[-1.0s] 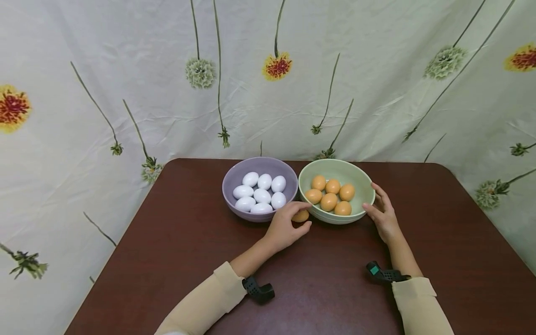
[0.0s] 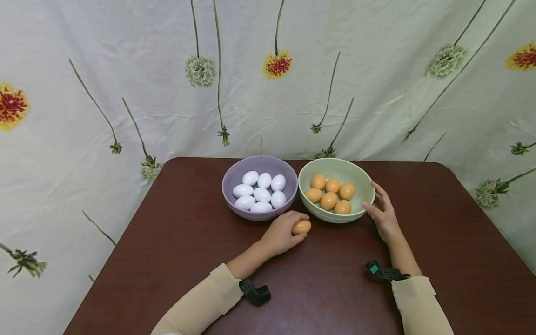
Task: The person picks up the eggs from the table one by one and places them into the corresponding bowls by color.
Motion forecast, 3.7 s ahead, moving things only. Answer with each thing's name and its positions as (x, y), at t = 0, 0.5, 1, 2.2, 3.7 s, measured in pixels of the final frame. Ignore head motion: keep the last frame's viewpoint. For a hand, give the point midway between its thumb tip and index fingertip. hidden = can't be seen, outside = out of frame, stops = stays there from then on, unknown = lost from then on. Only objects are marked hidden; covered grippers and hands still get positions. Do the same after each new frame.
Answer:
brown egg: (301, 227) (302, 228) (306, 223) (331, 199) (334, 208)
left hand: (296, 225) (298, 227) (303, 223) (326, 201) (326, 209)

